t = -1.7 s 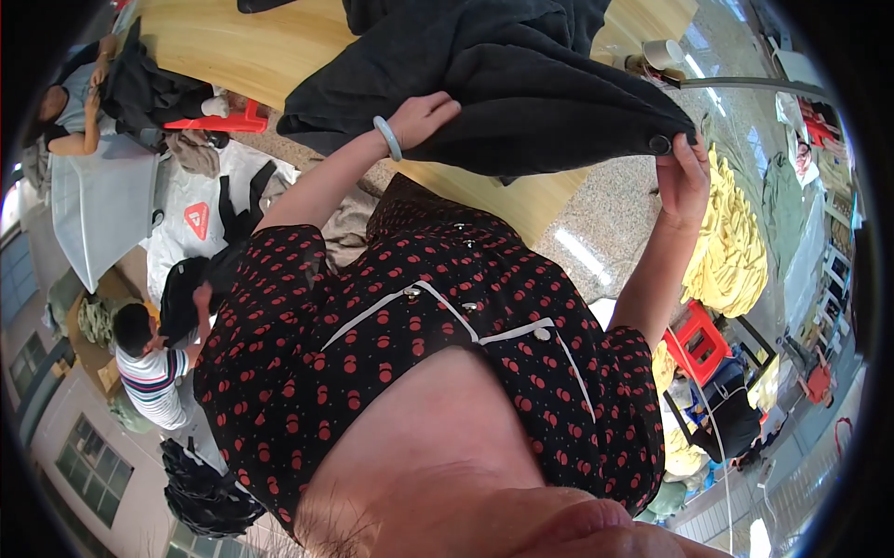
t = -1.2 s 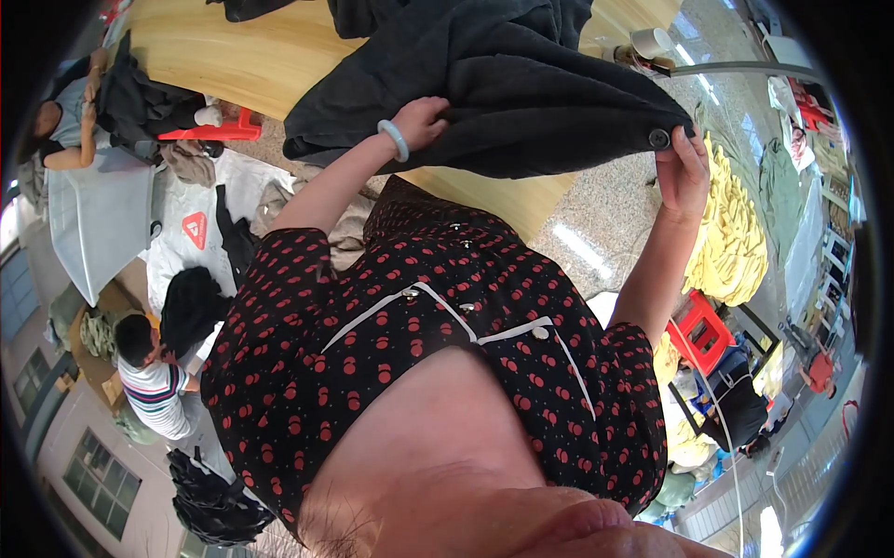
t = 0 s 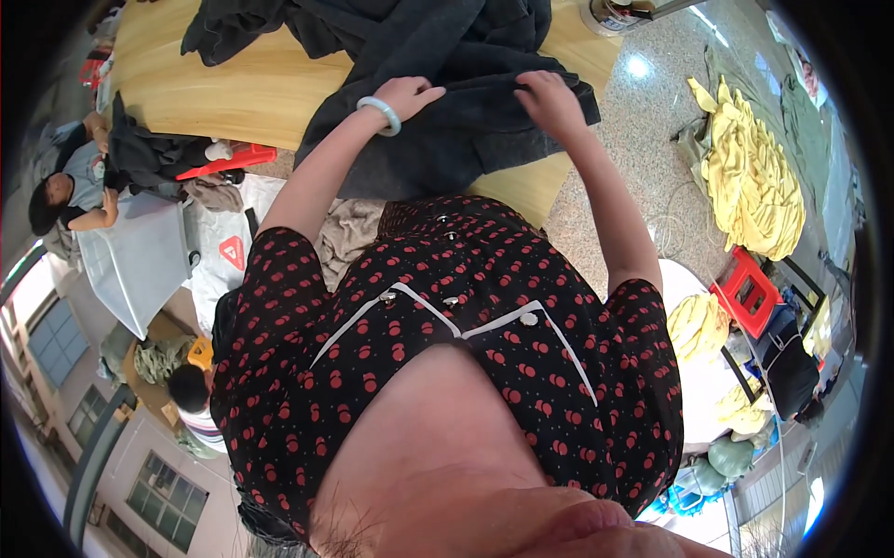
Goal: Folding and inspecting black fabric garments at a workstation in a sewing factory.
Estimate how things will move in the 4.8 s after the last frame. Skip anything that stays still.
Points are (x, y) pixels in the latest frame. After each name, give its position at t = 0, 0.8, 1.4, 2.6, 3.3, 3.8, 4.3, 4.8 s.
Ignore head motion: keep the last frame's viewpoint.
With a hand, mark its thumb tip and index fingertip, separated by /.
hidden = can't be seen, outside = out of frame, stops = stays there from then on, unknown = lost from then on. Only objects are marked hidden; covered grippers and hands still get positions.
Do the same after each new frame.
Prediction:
black buttoned coat: (447, 123) (453, 123) (457, 122) (451, 131) (435, 111) (426, 96) (423, 105) (429, 107)
left hand: (440, 95)/(427, 90) (493, 94)/(485, 85) (499, 88)/(492, 89) (495, 104)/(492, 99) (437, 116)/(432, 108) (444, 103)/(441, 107) (446, 127)/(437, 118) (437, 122)/(435, 109)
right hand: (524, 93)/(525, 79) (504, 112)/(504, 106) (511, 101)/(510, 90) (522, 102)/(523, 100) (451, 127)/(456, 125) (457, 111)/(455, 104) (464, 121)/(462, 118) (458, 115)/(456, 113)

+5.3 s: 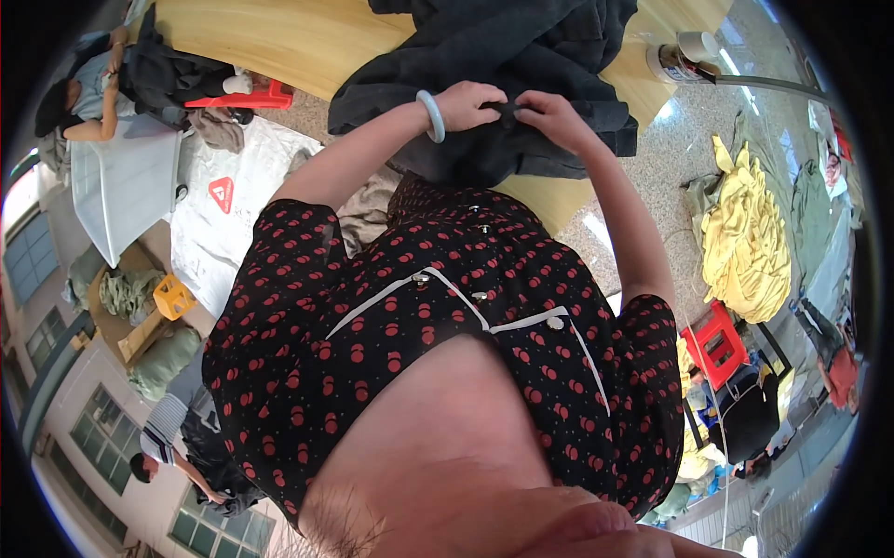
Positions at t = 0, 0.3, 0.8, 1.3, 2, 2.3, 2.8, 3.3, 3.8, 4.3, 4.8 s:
black buttoned coat: (482, 105) (478, 107) (479, 98) (475, 94) (476, 94) (466, 95) (463, 104) (470, 102) (470, 99) (480, 94) (477, 95)
left hand: (494, 112)/(500, 103) (448, 100)/(440, 101) (434, 113)/(427, 109) (440, 103)/(430, 106) (458, 110)/(456, 110) (457, 130)/(449, 121) (455, 142)/(438, 130) (443, 139)/(436, 123) (442, 117)/(435, 121) (447, 147)/(432, 133) (442, 142)/(437, 134)
right hand: (518, 115)/(516, 109) (514, 105)/(518, 96) (449, 129)/(452, 123) (453, 121)/(449, 118) (459, 118)/(454, 107) (460, 119)/(453, 109) (458, 133)/(451, 125) (456, 135)/(449, 125) (452, 129)/(449, 121) (460, 137)/(458, 135) (463, 138)/(462, 136)

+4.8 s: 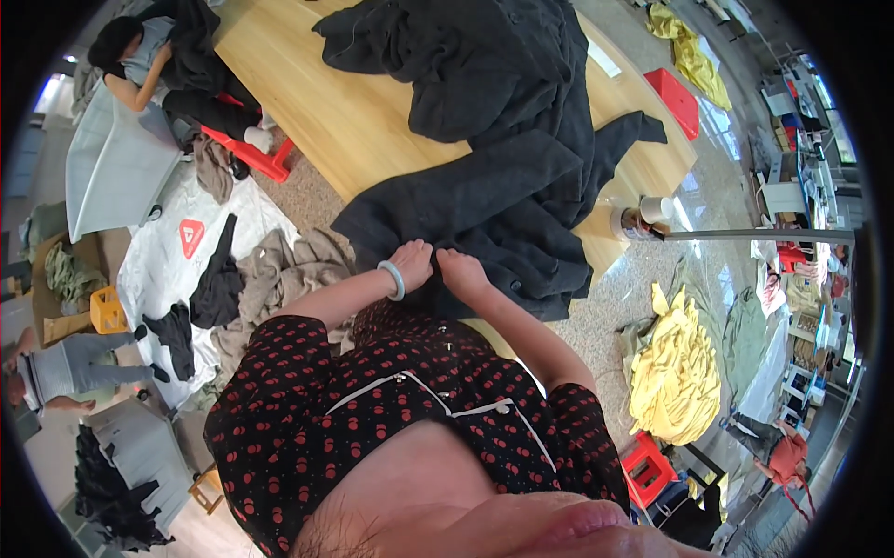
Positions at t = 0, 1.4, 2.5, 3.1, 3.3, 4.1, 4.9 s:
black buttoned coat: (468, 230) (466, 223) (224, 255) stops
black buttoned coat: (482, 70) (482, 70) (475, 45) outside (395, 27) (339, 22) (456, 152)
left hand: (427, 264)/(424, 256) (404, 263)/(406, 263) (325, 113)/(328, 115) (409, 66)/(419, 59) (375, 159)/(390, 138) (146, 38)/(141, 23) (336, 61)/(335, 30)
right hand: (446, 265)/(446, 262) (421, 256)/(427, 256) (552, 71)/(562, 64) (421, 111)/(421, 116) (462, 52)/(465, 36) outside (752, 191)/(737, 178)

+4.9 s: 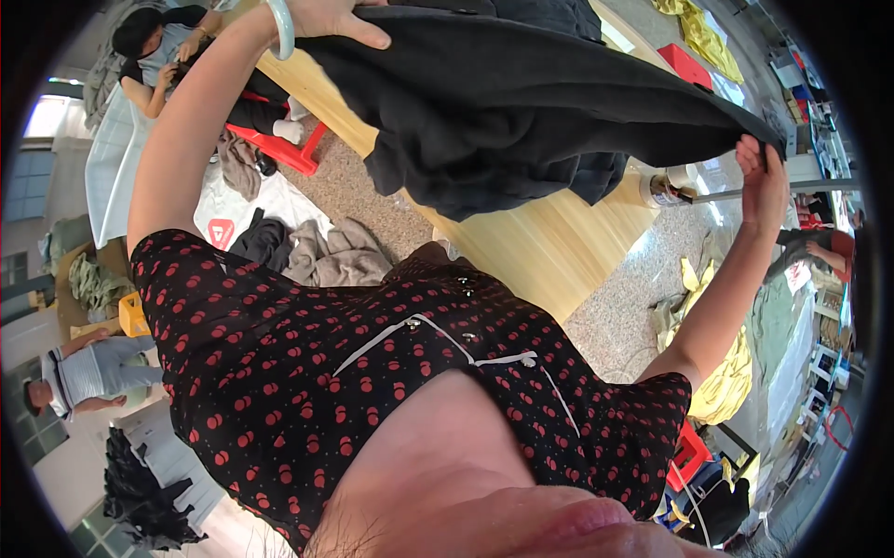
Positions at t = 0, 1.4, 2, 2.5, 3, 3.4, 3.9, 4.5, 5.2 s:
black buttoned coat: (503, 112) (615, 158) (512, 167) (527, 163) (516, 167) (502, 175) (501, 174) (530, 179) (514, 181)
left hand: (385, 32)/(378, 7) outside (473, 107)/(468, 80) (571, 108)/(567, 102) (572, 150)/(575, 143) (562, 173)/(560, 164) (551, 184)/(551, 176) (592, 175)/(583, 167) (579, 179)/(567, 168)
right hand: (767, 146)/(753, 136) (721, 265)/(719, 253) (578, 246)/(589, 235) (586, 242)/(588, 232) (555, 187)/(555, 178) (590, 229)/(596, 210) (590, 211)/(590, 201) (602, 192)/(602, 181) (590, 191)/(593, 177)

